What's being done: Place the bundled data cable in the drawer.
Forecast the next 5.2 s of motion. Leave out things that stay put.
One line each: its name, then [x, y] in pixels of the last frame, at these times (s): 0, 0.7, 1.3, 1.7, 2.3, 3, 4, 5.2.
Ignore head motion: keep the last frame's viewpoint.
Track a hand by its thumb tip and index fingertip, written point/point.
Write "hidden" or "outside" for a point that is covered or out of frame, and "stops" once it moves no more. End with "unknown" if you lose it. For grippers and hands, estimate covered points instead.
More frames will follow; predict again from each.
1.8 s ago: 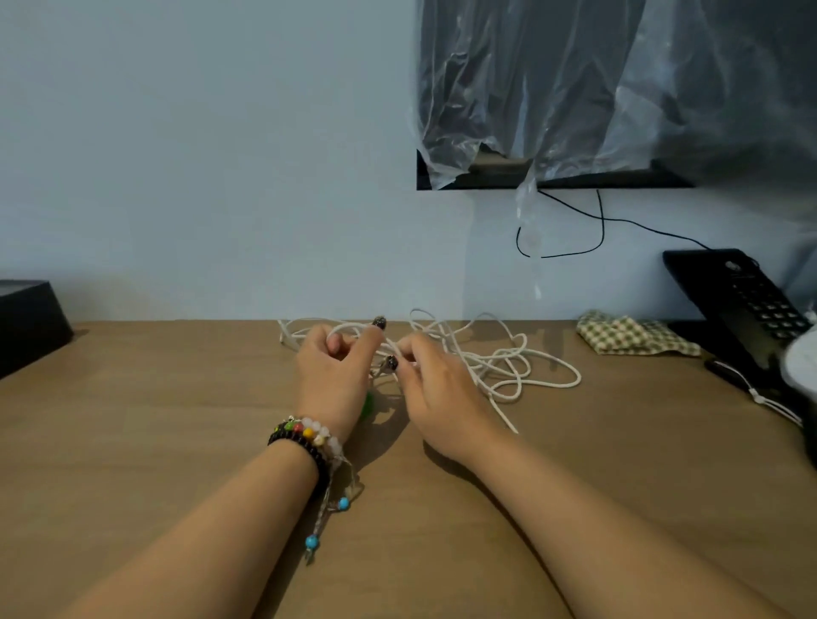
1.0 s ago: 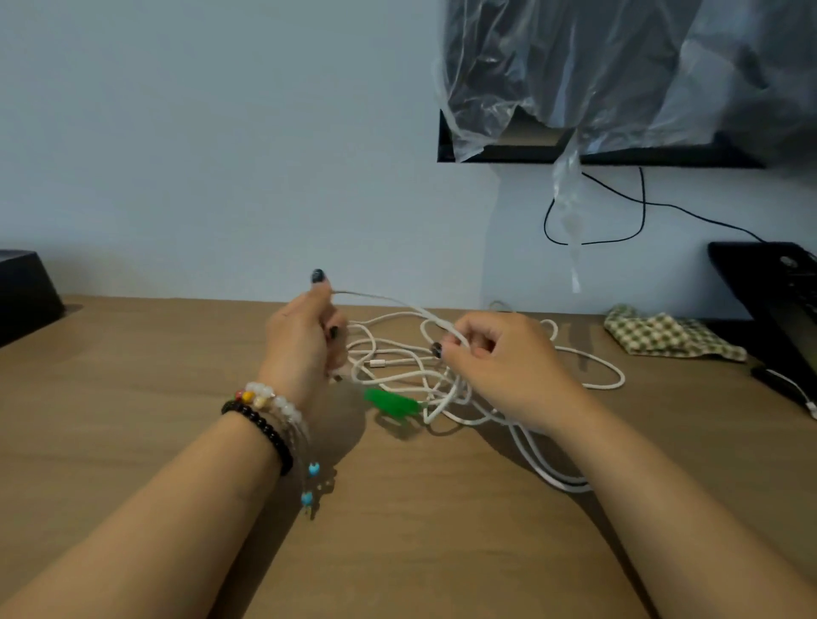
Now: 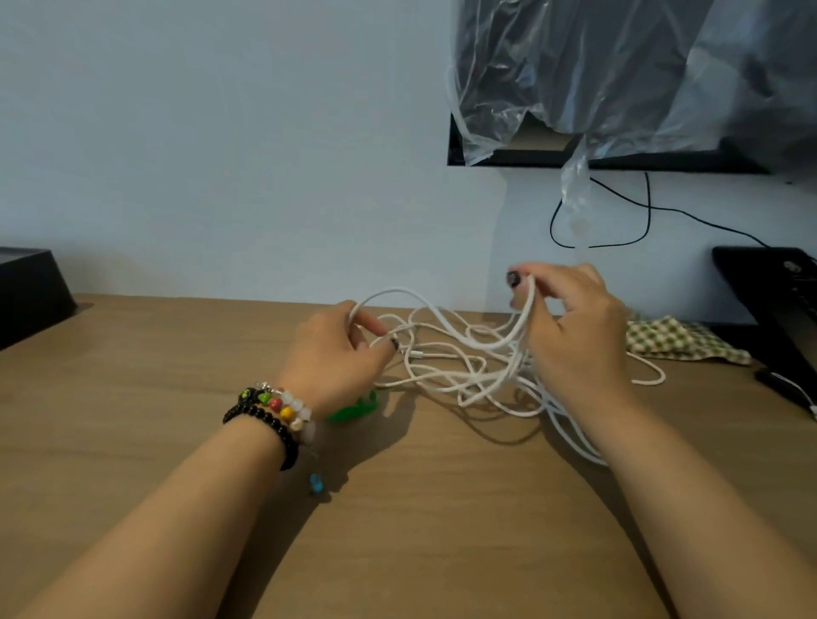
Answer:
white data cable: [475, 361] [436, 368] [440, 364] [442, 365] [447, 349] [433, 346] [452, 353] [455, 355]
left hand: [393, 337]/[386, 333] [368, 313]/[400, 304] [402, 297]/[425, 282] [404, 314]/[424, 293] [418, 315]/[440, 335] [324, 256]/[340, 251] [425, 351]/[427, 359] [413, 338]/[445, 360]
right hand: [522, 278]/[511, 269] [427, 340]/[425, 382] [428, 360]/[414, 382] [419, 358]/[425, 383] [412, 374]/[408, 404] [452, 337]/[467, 364] [450, 324]/[441, 329] [462, 321]/[450, 308]

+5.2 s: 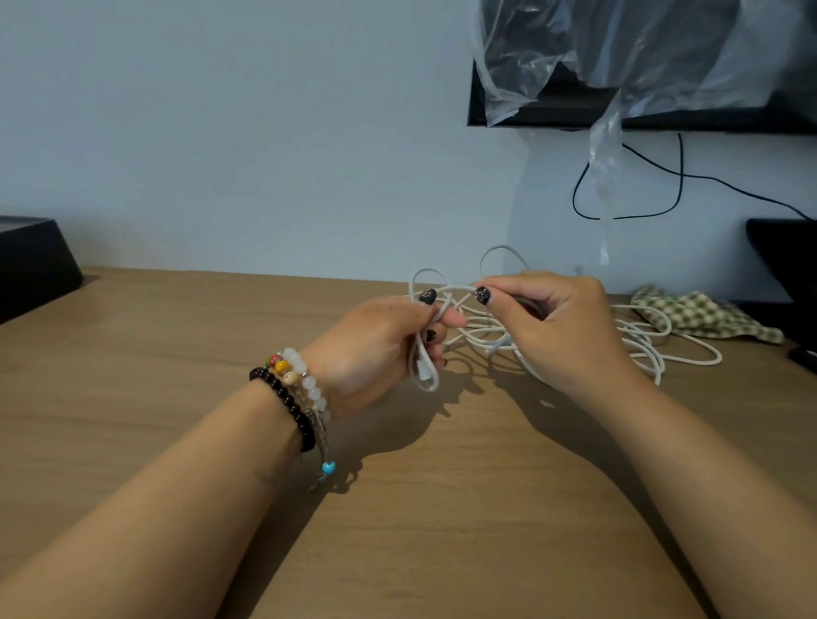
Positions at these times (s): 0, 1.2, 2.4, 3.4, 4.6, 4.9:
white data cable: [475, 327] [462, 326] [565, 346] [442, 320] [467, 325] [461, 339]
left hand: [430, 308]/[464, 331] [461, 306]/[396, 280] [356, 231]/[395, 300] [295, 207]/[324, 254] [398, 263]/[393, 301] [423, 300]/[437, 319]
right hand: [483, 291]/[471, 276] [475, 301]/[464, 310] [427, 332]/[421, 351] [464, 330]/[465, 341] [478, 299]/[474, 310] [461, 316]/[452, 316]

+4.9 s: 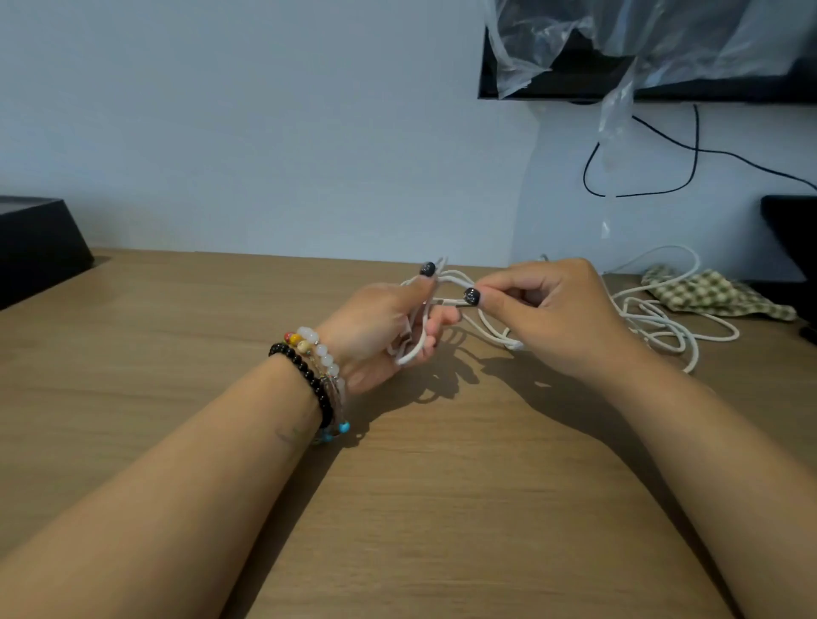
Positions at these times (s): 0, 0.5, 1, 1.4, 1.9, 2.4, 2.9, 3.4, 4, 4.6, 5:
white data cable: [472, 314] [494, 308] [486, 303] [482, 300] [475, 303] [468, 299] [448, 296] [453, 303] [540, 314] [466, 309] [459, 311]
left hand: [434, 275]/[448, 294] [456, 292]/[456, 330] [464, 287]/[458, 326] [469, 289]/[483, 318] [482, 306]/[488, 320] [367, 230]/[372, 242] [463, 252]/[445, 282] [388, 227]/[405, 268] [365, 224]/[386, 258] [480, 277]/[460, 322] [493, 366]/[460, 358]
right hand: [473, 290]/[464, 290] [491, 273]/[483, 288] [494, 265]/[466, 245] [488, 272]/[465, 261] [485, 280]/[460, 272] [506, 263]/[495, 274] [458, 287]/[452, 299] [420, 352]/[434, 324] [416, 333]/[445, 364] [473, 305]/[481, 322] [465, 290]/[469, 305]

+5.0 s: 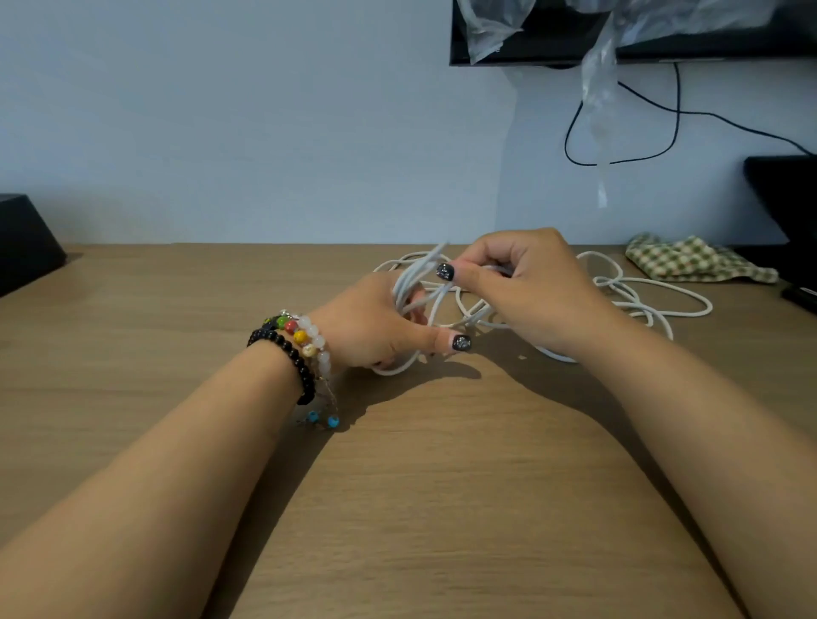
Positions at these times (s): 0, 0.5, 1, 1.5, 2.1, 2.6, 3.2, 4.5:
white data cable: [437, 288] [449, 280] [439, 287] [393, 265] [390, 282] [414, 285] [409, 269] [402, 251]
left hand: [473, 342]/[440, 335] [439, 281]/[432, 317] [333, 193]/[345, 220] [415, 238]/[426, 251] [363, 196]/[379, 247] [272, 166]/[298, 220] [423, 237]/[425, 295] [426, 240]/[444, 252]
right hand: [442, 266]/[446, 281] [462, 247]/[470, 258] [490, 233]/[483, 250] [425, 284]/[424, 309] [420, 300]/[423, 331] [448, 285]/[449, 308] [430, 277]/[423, 295] [442, 272]/[452, 305]

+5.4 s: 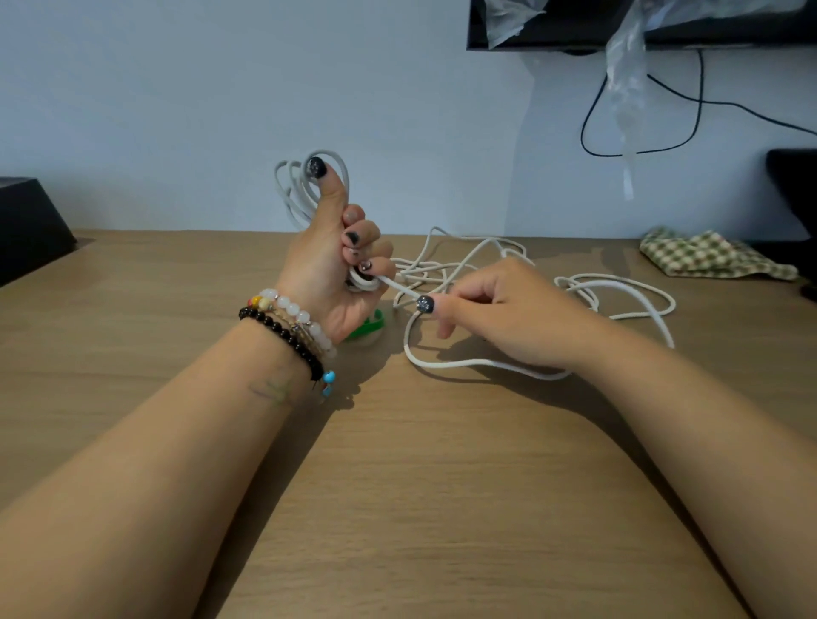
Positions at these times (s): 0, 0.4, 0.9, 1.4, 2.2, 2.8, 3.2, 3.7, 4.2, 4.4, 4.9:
white data cable: [402, 274] [420, 281] [435, 272] [432, 267] [415, 257] [396, 260] [380, 259] [373, 257] [411, 274] [421, 267] [425, 271]
left hand: [322, 165]/[347, 220] [375, 167]/[371, 221] [462, 250]/[476, 284] [465, 234]/[434, 280] [423, 225]/[438, 241] [413, 215]/[413, 256] [356, 186]/[378, 234] [357, 168]/[365, 223] [431, 231]/[435, 273] [447, 239]/[463, 286] [452, 245]/[436, 285]
right hand: [423, 297]/[434, 337] [471, 285]/[472, 293] [452, 264]/[450, 263] [471, 252]/[474, 264] [464, 252]/[452, 267] [431, 293]/[436, 320] [435, 295]/[419, 317] [473, 288]/[480, 304] [445, 278]/[434, 281] [451, 273]/[437, 280] [456, 259]/[460, 263]

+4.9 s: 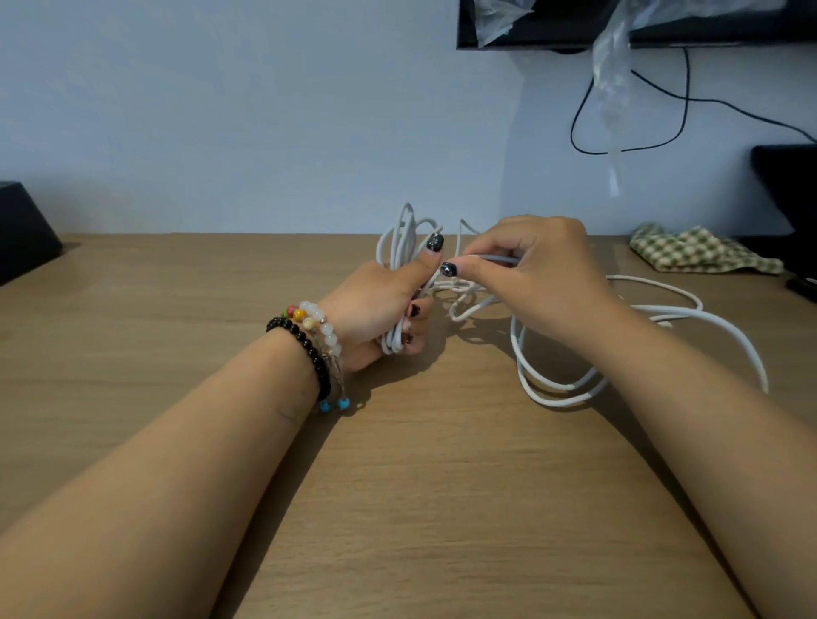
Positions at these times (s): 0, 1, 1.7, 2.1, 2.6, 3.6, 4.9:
white data cable: [419, 271] [364, 237] [313, 218] [374, 245] [382, 258] [372, 255] [436, 254]
left hand: [445, 244]/[430, 284] [381, 212]/[396, 229] [329, 195]/[350, 203] [395, 219]/[412, 240] [416, 227]/[407, 261] [394, 202]/[378, 236] [446, 293]/[420, 297]
right hand: [449, 258]/[454, 262] [485, 235]/[489, 256] [506, 215]/[516, 241] [477, 238]/[466, 227] [421, 292]/[400, 291] [451, 315]/[453, 304] [560, 207]/[551, 202]

